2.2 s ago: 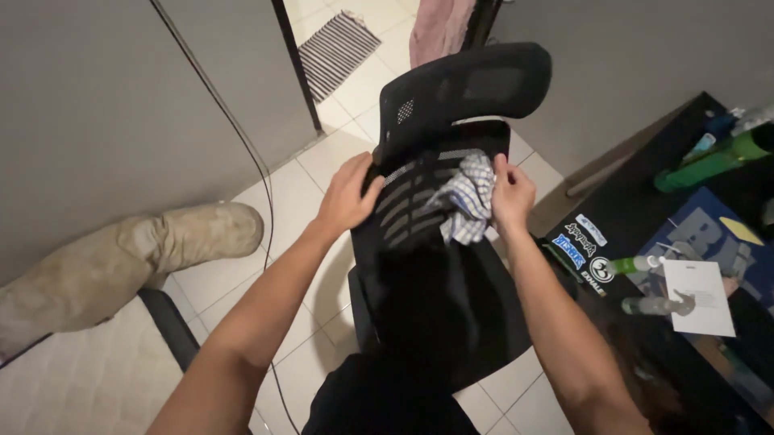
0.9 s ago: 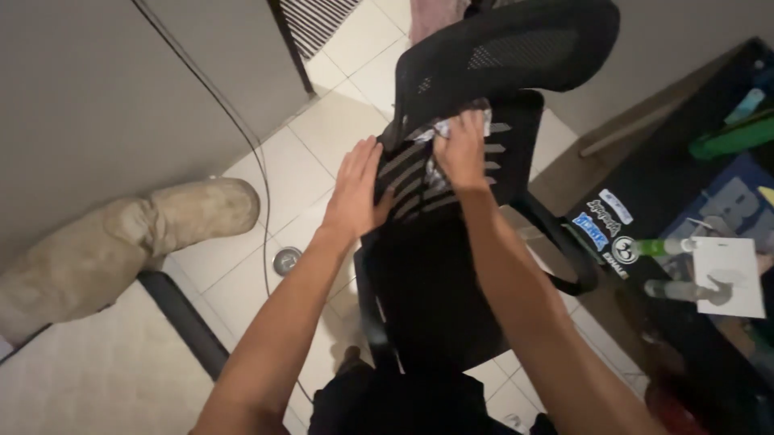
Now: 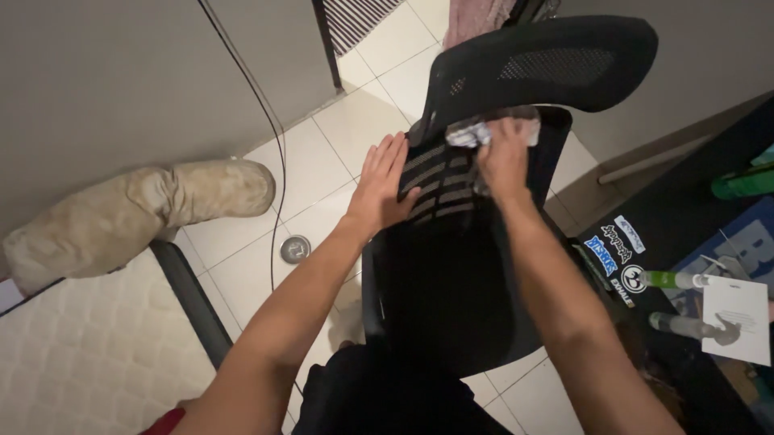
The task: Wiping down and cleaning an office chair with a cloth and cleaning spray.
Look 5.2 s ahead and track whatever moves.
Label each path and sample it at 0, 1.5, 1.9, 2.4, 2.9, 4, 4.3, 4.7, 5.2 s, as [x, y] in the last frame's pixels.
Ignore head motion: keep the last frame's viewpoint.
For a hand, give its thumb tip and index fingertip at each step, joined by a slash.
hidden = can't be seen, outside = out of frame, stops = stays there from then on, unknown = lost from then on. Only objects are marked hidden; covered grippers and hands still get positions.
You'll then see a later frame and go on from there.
black mesh office chair: [460, 211] [462, 214] [469, 212] [469, 223] [464, 232] [440, 197] [431, 200] [433, 200] [441, 193]
checkered cloth: [486, 135] [482, 148] [545, 154] [523, 268] [574, 261] [525, 197] [514, 130] [476, 181] [459, 217]
left hand: [416, 193]/[404, 140] [407, 196]/[404, 147] [401, 199]/[407, 151] [415, 196]/[425, 146] [414, 213]/[412, 163] [390, 257]/[363, 215] [390, 249]/[362, 206] [389, 249]/[364, 207] [384, 249]/[357, 208]
right hand: [482, 148]/[481, 126] [495, 159]/[492, 133] [559, 176]/[558, 138] [554, 281]/[558, 247] [605, 268]/[611, 245] [534, 208]/[515, 190] [509, 159]/[493, 138] [489, 183]/[464, 168] [465, 207]/[448, 192]

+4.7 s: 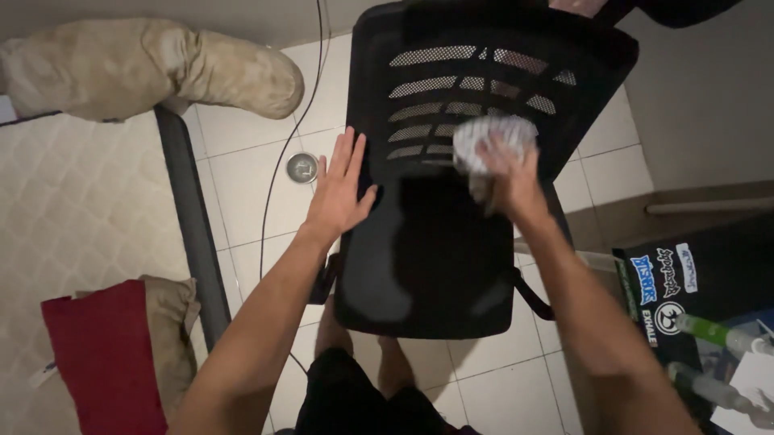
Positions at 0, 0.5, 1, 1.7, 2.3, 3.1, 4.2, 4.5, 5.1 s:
black mesh office chair: [441, 160] [453, 155] [459, 170] [463, 146] stops
checkered cloth: [492, 147] [462, 185] [439, 92] [544, 249] [689, 388] [730, 392] [481, 240] [401, 182] [367, 127]
clear spray bottle: [720, 394] [720, 394] [720, 394] [720, 394] [720, 394] [763, 389] outside [638, 212] [549, 102]
left hand: [373, 191]/[358, 136] [367, 189]/[350, 134] [350, 181]/[337, 123] [456, 217]/[477, 173] [682, 354]/[705, 346] [727, 368]/[742, 357] [469, 215]/[473, 197] [387, 163]/[386, 142] [349, 107]/[346, 88]
right hand: [506, 155]/[484, 127] [471, 177]/[460, 154] [438, 127]/[418, 99] [560, 280]/[559, 241] [693, 407]/[744, 386] [758, 381]/outside outside [672, 172]/[653, 162] [529, 59]/[544, 63]

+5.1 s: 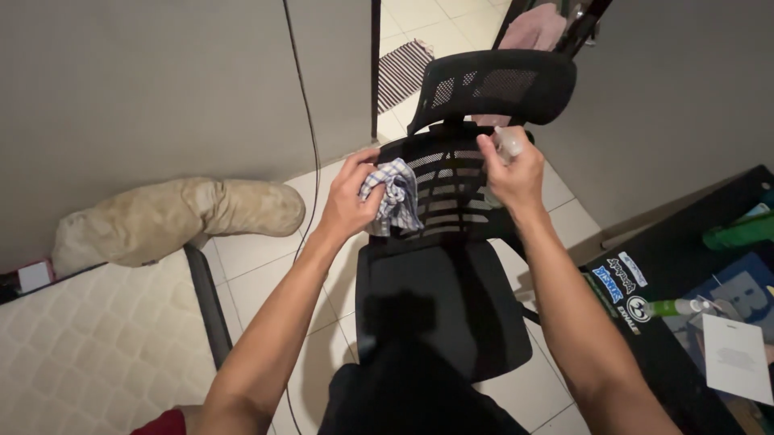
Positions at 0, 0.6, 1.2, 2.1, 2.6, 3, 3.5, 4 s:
checkered cloth: [394, 196] [443, 191] [494, 199] [638, 262] [719, 300] [739, 292] [752, 282] [676, 246]
clear spray bottle: [504, 157] [534, 168] [581, 183] [643, 299] [696, 360] [705, 358] [692, 362] [692, 362]
left hand: [380, 186]/[377, 174] [429, 177]/[427, 166] [481, 185]/[479, 173] [630, 252]/[632, 241] [713, 289]/[715, 278] [731, 285]/[732, 272] [768, 272]/[767, 258] [649, 265]/[682, 243]
right hand: [485, 137]/[494, 138] [522, 147]/[534, 143] [601, 156]/[608, 165] [708, 282]/[712, 277] outside outside [724, 308]/[756, 271] [691, 254]/[685, 224]

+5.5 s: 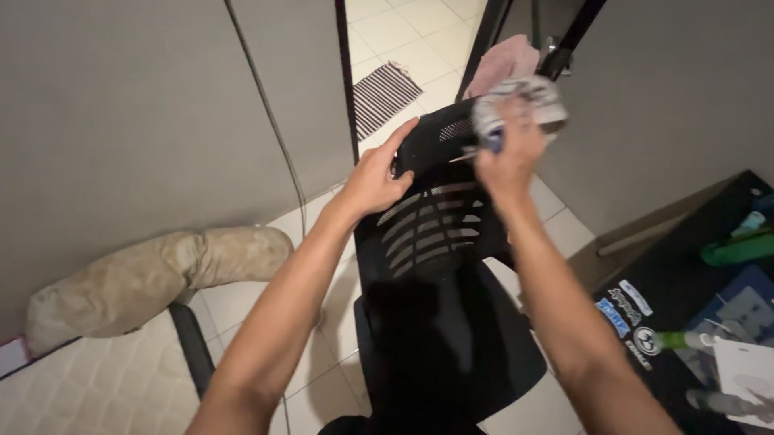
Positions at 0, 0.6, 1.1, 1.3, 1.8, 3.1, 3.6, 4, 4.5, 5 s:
checkered cloth: [518, 109] [528, 108] [491, 112] [500, 114] [524, 126] [475, 174] [415, 216] [428, 172] [448, 185] [510, 142]
left hand: [411, 178]/[415, 117] [400, 179]/[407, 121] [400, 181]/[403, 122] [406, 184]/[409, 127] [398, 189]/[399, 133] [401, 161]/[404, 129] [388, 164]/[402, 134] [394, 169]/[400, 137] [397, 171]/[399, 137] [418, 191]/[401, 136]
right hand: [490, 147]/[494, 107] [497, 128]/[504, 89] [475, 130]/[477, 96] [470, 130]/[472, 100] [508, 133]/[518, 101] [479, 190]/[481, 161] [432, 241]/[403, 209] [417, 204]/[409, 165] [466, 196]/[474, 153] [492, 162]/[519, 133]

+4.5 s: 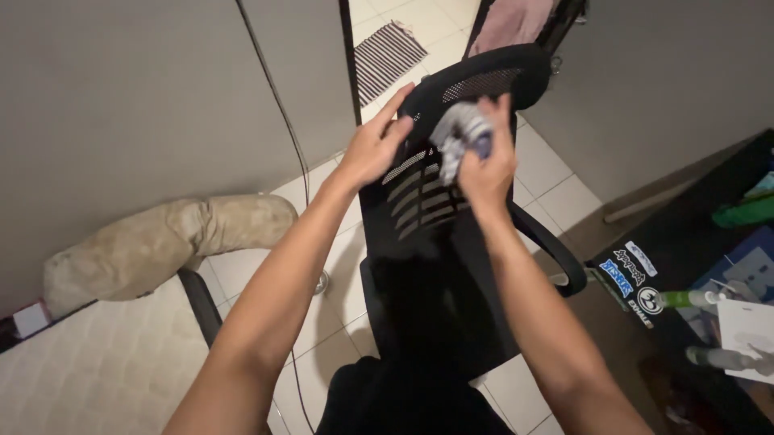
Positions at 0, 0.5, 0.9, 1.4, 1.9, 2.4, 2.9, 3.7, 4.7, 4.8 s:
black mesh office chair: [445, 217] [461, 215] [460, 209] [462, 209] [459, 206] [457, 211] [450, 212] [446, 216] [495, 201] [501, 198]
checkered cloth: [460, 138] [527, 91] [436, 173] [459, 128] [522, 116] [449, 168] [411, 186] [420, 215] [468, 182] [486, 175]
left hand: [406, 123]/[408, 85] [428, 145]/[410, 83] [418, 136]/[404, 73] [427, 139]/[414, 73] [421, 136]/[403, 76] [416, 136]/[399, 82] [404, 124]/[398, 82] [402, 125]/[408, 96] [449, 134]/[428, 88] [452, 130]/[429, 88]
right hand: [478, 149]/[488, 101] [506, 114]/[537, 81] [456, 179]/[446, 152] [454, 139]/[459, 121] [523, 118]/[529, 106] [468, 165]/[464, 148] [426, 174]/[423, 158] [436, 214]/[431, 182] [478, 178]/[474, 156] [493, 173]/[492, 151]

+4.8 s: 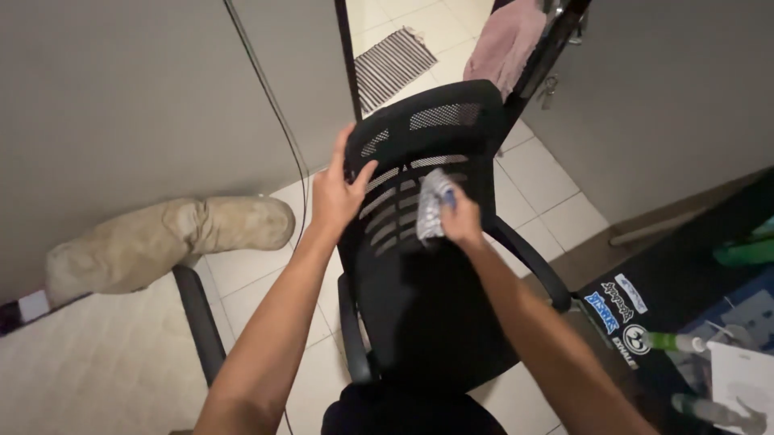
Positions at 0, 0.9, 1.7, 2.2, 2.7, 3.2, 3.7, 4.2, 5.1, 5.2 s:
black mesh office chair: [423, 236] [457, 235] [478, 225] [483, 208] [484, 208] [483, 211] [484, 216] [448, 224] [326, 349] [317, 367]
checkered cloth: [434, 203] [448, 210] [527, 82] [543, 110] [521, 143] [517, 145] [515, 153] [504, 170] [346, 269] [320, 302]
left hand: [376, 164]/[348, 122] [403, 142]/[385, 107] [472, 139]/[488, 85] [480, 128]/[489, 79] [479, 131]/[489, 87] [481, 131]/[494, 87] [476, 127]/[491, 81] [403, 128]/[393, 104] [278, 271]/[292, 242] [275, 296]/[294, 272]
right hand: [442, 201]/[441, 179] [460, 204]/[441, 180] [540, 108]/[521, 80] [556, 115]/[552, 88] [533, 145]/[526, 128] [524, 143]/[518, 133] [522, 152]/[519, 134] [510, 173]/[513, 162] [351, 283]/[358, 252] [336, 325]/[328, 292]

